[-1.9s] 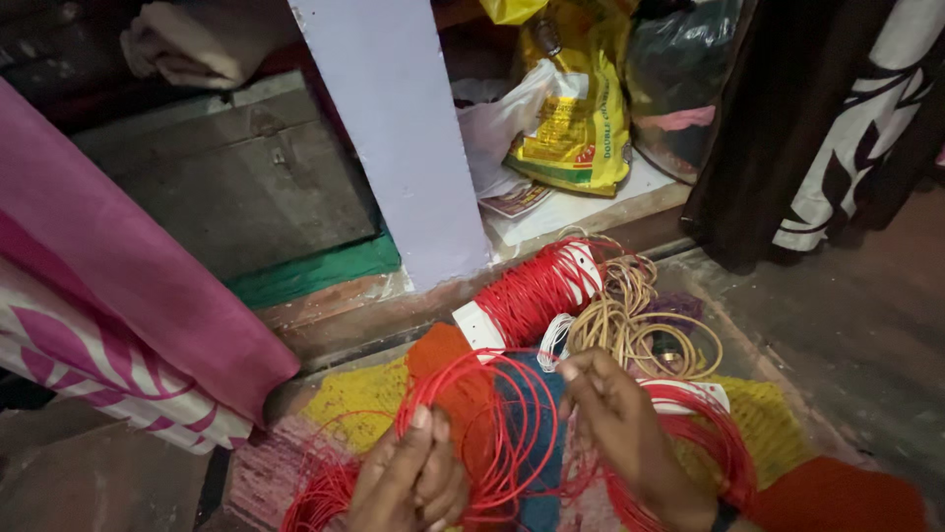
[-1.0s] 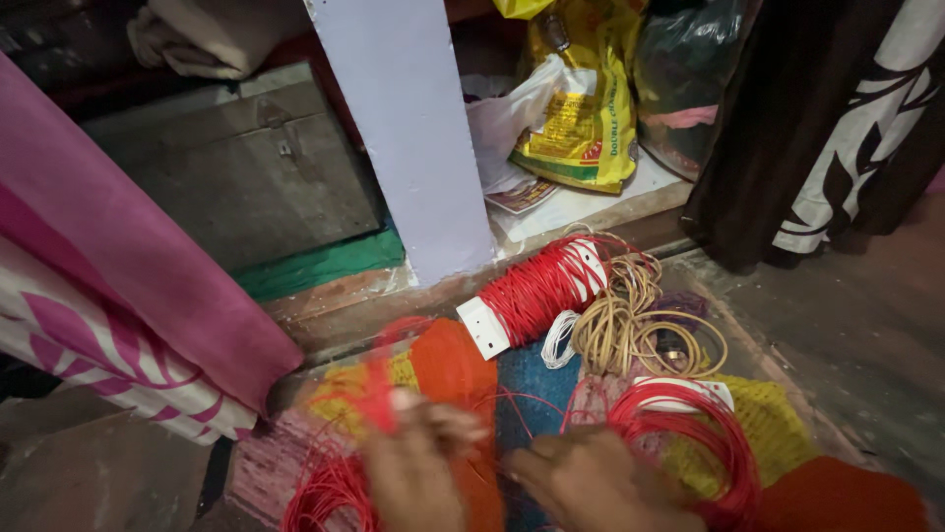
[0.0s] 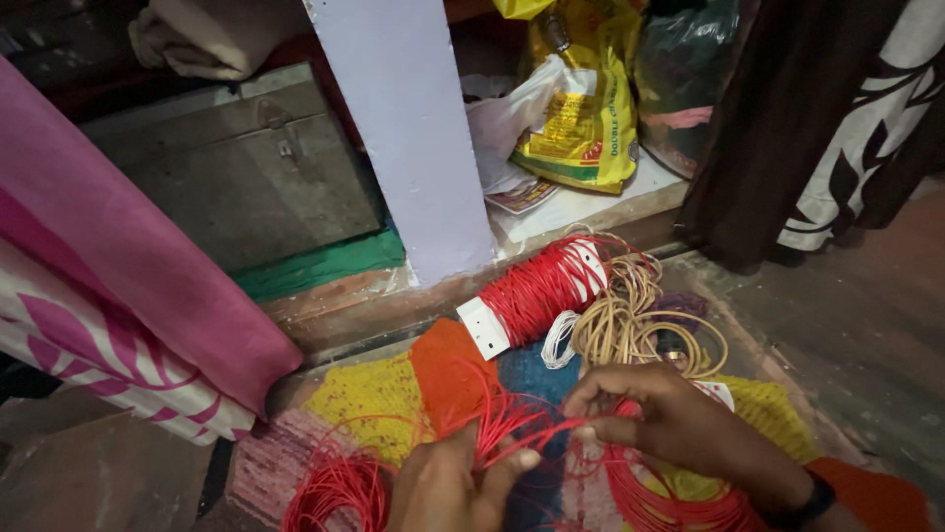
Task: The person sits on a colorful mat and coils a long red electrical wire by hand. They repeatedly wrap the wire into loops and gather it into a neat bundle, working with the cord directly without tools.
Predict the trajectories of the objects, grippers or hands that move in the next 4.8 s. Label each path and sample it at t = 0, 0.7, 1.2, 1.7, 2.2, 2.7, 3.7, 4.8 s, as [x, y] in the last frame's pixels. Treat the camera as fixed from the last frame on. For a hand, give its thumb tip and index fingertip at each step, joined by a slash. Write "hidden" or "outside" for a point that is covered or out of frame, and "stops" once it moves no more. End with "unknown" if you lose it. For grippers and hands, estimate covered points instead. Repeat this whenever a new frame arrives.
long red wire coil: [499, 429] [528, 439] [526, 444] [508, 409] [499, 409] [548, 447] [580, 420] [798, 221]
left hand: [527, 458]/[505, 439] [533, 443]/[556, 430] [521, 429]/[534, 458] [527, 435]/[516, 405] [516, 451]/[509, 410] [558, 477]/[568, 486] [448, 401]/[464, 402] outside
right hand: [585, 441]/[573, 417] [600, 382]/[587, 357] [560, 417]/[553, 390] [550, 452]/[552, 411] [554, 434]/[535, 366] [563, 472]/[523, 389] [624, 376]/[613, 376] [913, 241]/[844, 268]

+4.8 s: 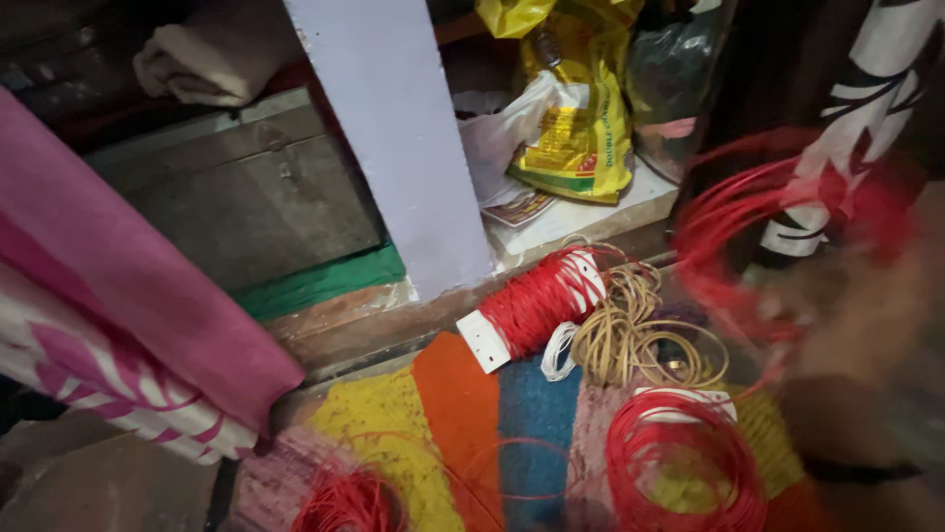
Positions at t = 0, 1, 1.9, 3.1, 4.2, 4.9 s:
long red wire coil: [783, 229] [560, 449] [522, 452] [501, 410] [526, 447] [548, 448]
left hand: outside [568, 458]/[538, 429] [478, 439]/[489, 473] [529, 434]/[525, 399] [507, 434]/[525, 434] [527, 443]/[540, 483]
right hand: [895, 246]/[829, 274] [570, 448]/[555, 406] [591, 415]/[578, 415] [552, 459]/[524, 411] [558, 435]/[555, 391] [568, 436]/[524, 401]

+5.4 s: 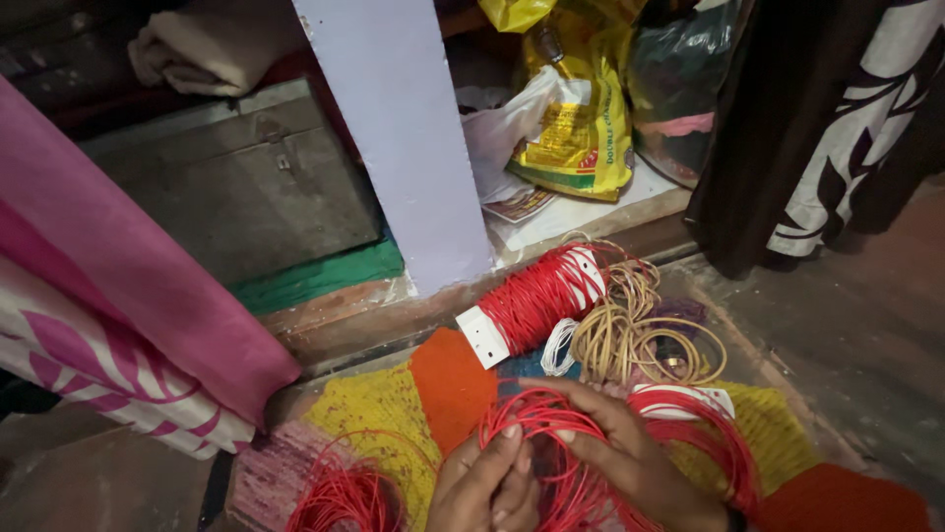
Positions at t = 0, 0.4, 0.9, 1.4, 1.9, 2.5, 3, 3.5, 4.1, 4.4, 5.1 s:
long red wire coil: [543, 443] [562, 426] [569, 430] [575, 439] [467, 433] [339, 442] [289, 451] [215, 457] [321, 429] [331, 433] [405, 462]
left hand: [505, 430]/[520, 465] [549, 441]/[564, 484] [592, 468]/[595, 470] [564, 450]/[581, 496] [422, 423]/[444, 456] [256, 433]/[296, 444] [196, 471]/[226, 459] [77, 494]/[114, 478] [243, 439]/[287, 419] [297, 427]/[330, 423] [415, 438]/[436, 450]
right hand: [558, 437]/[529, 385] [577, 408]/[565, 349] [573, 407]/[555, 396] [551, 427]/[546, 416] [564, 435]/[560, 428] [617, 441]/[595, 419] [667, 344]/[655, 341] [792, 276]/[770, 262] [847, 254]/[836, 212] [731, 117]/[712, 70] [605, 364]/[602, 362]

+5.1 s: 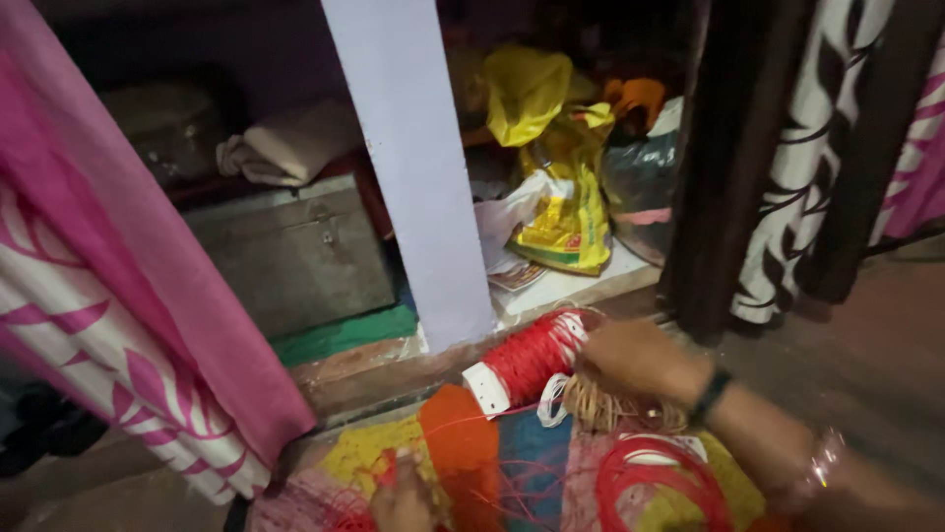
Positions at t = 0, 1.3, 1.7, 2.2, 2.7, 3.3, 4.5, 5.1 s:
long red wire coil: [396, 476] [423, 434] [430, 438] [472, 419] [501, 431] [443, 432] [299, 434] [316, 438]
left hand: [406, 450]/[427, 463] [353, 416]/[385, 432] [374, 417]/[407, 424] [533, 441]/[503, 411] [558, 461]/[545, 435] [470, 425]/[457, 423] [335, 415]/[351, 415] [353, 417]/[382, 449]
right hand: [593, 373]/[591, 371] [593, 394]/[602, 402] [547, 480]/[574, 462] [558, 506]/[558, 489] [576, 501]/[574, 456] [675, 397]/[668, 426] [576, 501]/[562, 437] outside

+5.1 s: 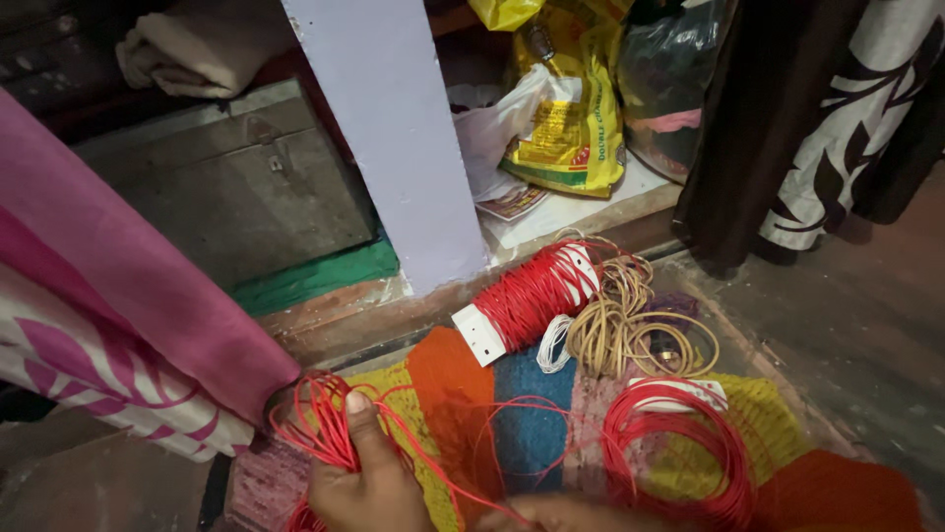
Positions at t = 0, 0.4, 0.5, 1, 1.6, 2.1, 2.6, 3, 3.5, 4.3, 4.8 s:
long red wire coil: [322, 421] [311, 421] [294, 434] [298, 432] [452, 417] [459, 413] [460, 414] [384, 423] [427, 411] [295, 451] [341, 428]
left hand: [358, 400]/[388, 431] [345, 400]/[338, 393] [330, 407]/[334, 402] [332, 407]/[330, 400] [479, 414]/[480, 419] [485, 407]/[492, 427] [488, 404]/[475, 409] [412, 419]/[405, 424] [459, 405]/[434, 416] [322, 420]/[329, 438] [371, 410]/[370, 450]
right hand: outside/[495, 517] [613, 529]/[603, 514] [620, 471]/[616, 463] [704, 312]/[700, 298] [653, 350]/[658, 307] [516, 491]/[529, 432] [593, 373]/[574, 401] [696, 308]/[679, 321] [589, 382]/[587, 335] [648, 363]/[629, 347] [648, 353]/[648, 308]

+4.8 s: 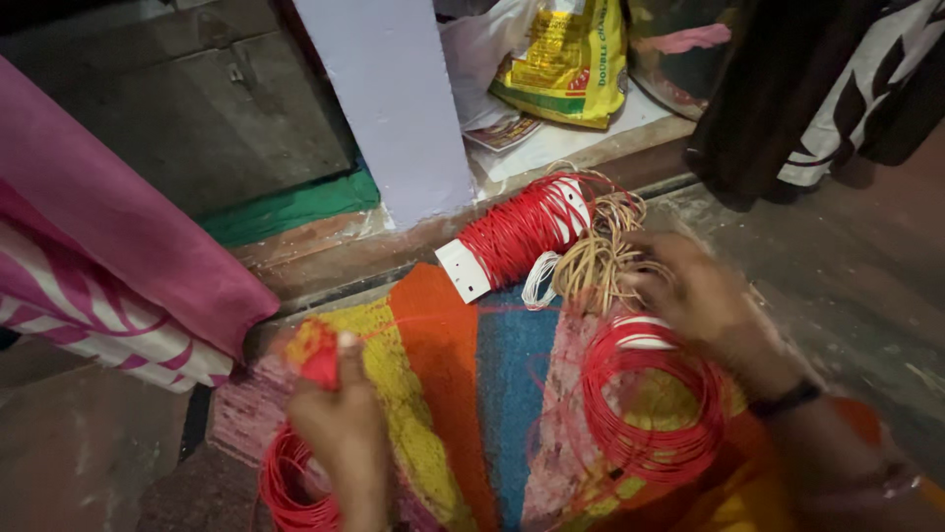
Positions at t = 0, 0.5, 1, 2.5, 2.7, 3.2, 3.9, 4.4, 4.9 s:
long red wire coil: [313, 358] [441, 342] [466, 373] [461, 340] [482, 355] [278, 364] [304, 352] [235, 376] [256, 375]
left hand: [345, 341]/[346, 380] [465, 341]/[471, 370] [388, 344]/[418, 368] [520, 353]/[491, 356] [513, 366]/[479, 355] [310, 339]/[292, 370] [330, 326]/[337, 345] [245, 342]/[260, 352] [249, 346]/[265, 361]
right hand: [633, 286]/[636, 240] [541, 325]/[543, 315] [562, 305]/[560, 301] [541, 399]/[544, 359] [565, 371]/[564, 361] [650, 299]/[658, 307] [569, 343]/[547, 303] [578, 311]/[576, 324] [683, 236]/[666, 234]

